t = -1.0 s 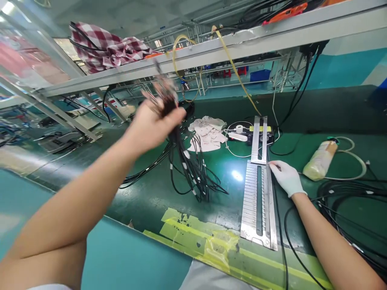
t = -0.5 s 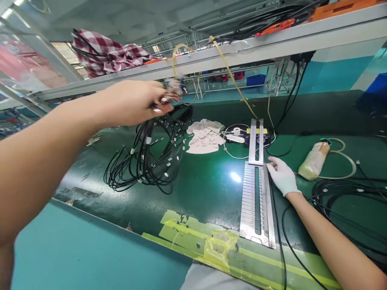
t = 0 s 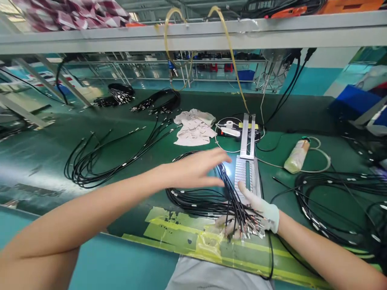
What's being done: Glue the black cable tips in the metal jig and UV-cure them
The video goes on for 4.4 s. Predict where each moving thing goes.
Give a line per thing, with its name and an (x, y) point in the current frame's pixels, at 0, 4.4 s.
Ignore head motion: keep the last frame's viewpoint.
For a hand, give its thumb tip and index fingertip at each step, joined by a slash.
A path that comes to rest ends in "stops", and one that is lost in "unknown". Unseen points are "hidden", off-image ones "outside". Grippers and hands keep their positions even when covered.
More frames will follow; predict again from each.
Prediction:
thick coiled bundle of black cables: (212, 201) (287, 109)
right hand: (237, 187)/(223, 209) outside

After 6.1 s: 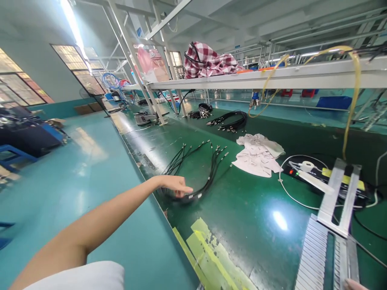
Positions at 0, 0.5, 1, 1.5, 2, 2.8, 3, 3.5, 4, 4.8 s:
loose bunch of metal-tipped black cables: (189, 187) (192, 190) (209, 247) (225, 250) (211, 212) (259, 233) (251, 228) (262, 219) (274, 215) (287, 217)
left hand: (190, 181)/(181, 181) (206, 165)/(197, 160) (241, 256)/(230, 203) outside/(262, 251) (205, 209)/(207, 207) (283, 220)/(277, 223) (285, 233)/(285, 223) (303, 233)/(301, 235) (305, 235)/(306, 238) (305, 222)/(318, 230)

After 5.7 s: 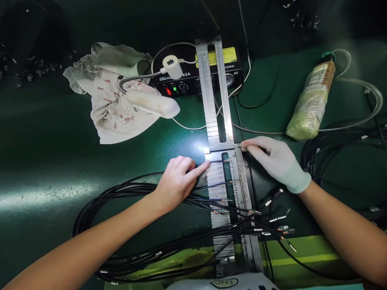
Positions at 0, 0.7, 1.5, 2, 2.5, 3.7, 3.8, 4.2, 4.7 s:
loose bunch of metal-tipped black cables: (144, 227) (140, 238) (145, 234) (142, 232) (141, 242) (136, 252) (135, 256) (141, 237) (133, 253)
left hand: (196, 174)/(208, 163) (206, 187)/(209, 185) (203, 171)/(213, 167) (199, 177)/(210, 167) (193, 202)/(200, 200) (186, 214)/(193, 210) (182, 211)/(189, 208) (140, 185)/(144, 180) (207, 190)/(211, 183)

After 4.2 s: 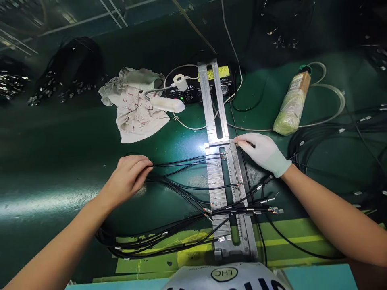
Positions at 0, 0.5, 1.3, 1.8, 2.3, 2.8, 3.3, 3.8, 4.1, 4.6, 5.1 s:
loose bunch of metal-tipped black cables: (152, 211) (148, 214) (153, 207) (157, 202) (152, 210) (153, 208) (155, 205) (156, 200) (157, 198) (158, 202) (162, 202)
left hand: (153, 171)/(156, 167) (206, 173)/(209, 168) (207, 163)/(212, 162) (202, 171)/(211, 162) (222, 190)/(224, 185) (211, 189)/(214, 189) (194, 169)/(204, 165) (198, 170)/(208, 165) (199, 170)/(208, 165) (204, 173)/(211, 166) (217, 169)/(225, 161)

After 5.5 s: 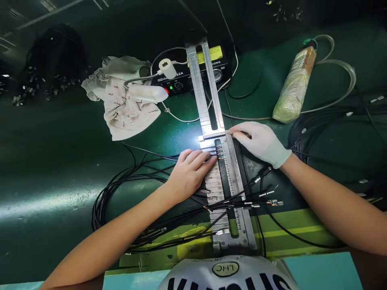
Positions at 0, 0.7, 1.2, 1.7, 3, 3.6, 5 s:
loose bunch of metal-tipped black cables: (151, 206) (137, 223) (122, 236) (126, 232) (134, 215) (128, 233) (138, 221)
left hand: (206, 168)/(217, 159) (204, 175)/(214, 165) (192, 185)/(204, 175) (193, 183)/(200, 179) (204, 174)/(212, 169) (196, 192)/(202, 183) (200, 177)/(208, 171)
right hand: (236, 133)/(228, 133) (237, 136)/(229, 134) (223, 170)/(217, 163) (237, 155)/(230, 151) (238, 142)/(231, 142) (239, 147)/(233, 144) (231, 153)/(228, 135)

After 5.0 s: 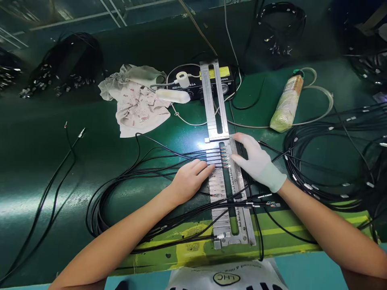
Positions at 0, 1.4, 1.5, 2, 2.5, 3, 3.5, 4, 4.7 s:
loose bunch of metal-tipped black cables: (148, 208) (148, 210) (149, 208) (151, 205) (134, 225) (130, 225) (127, 205) (131, 200) (134, 194)
left hand: (207, 172)/(214, 168) (210, 178)/(217, 173) (210, 177)/(218, 173) (206, 181)/(214, 173) (229, 261)/(229, 236) (199, 234)/(198, 215) (163, 214)/(165, 207) (155, 246)/(162, 237) (196, 190)/(200, 184)
right hand: (235, 152)/(234, 137) (234, 154)/(238, 132) (234, 153)/(237, 133) (234, 153)/(236, 133) (232, 159)/(231, 142) (237, 162)/(234, 151) (237, 208)/(224, 196) (226, 210)/(217, 195) (227, 187)/(223, 177)

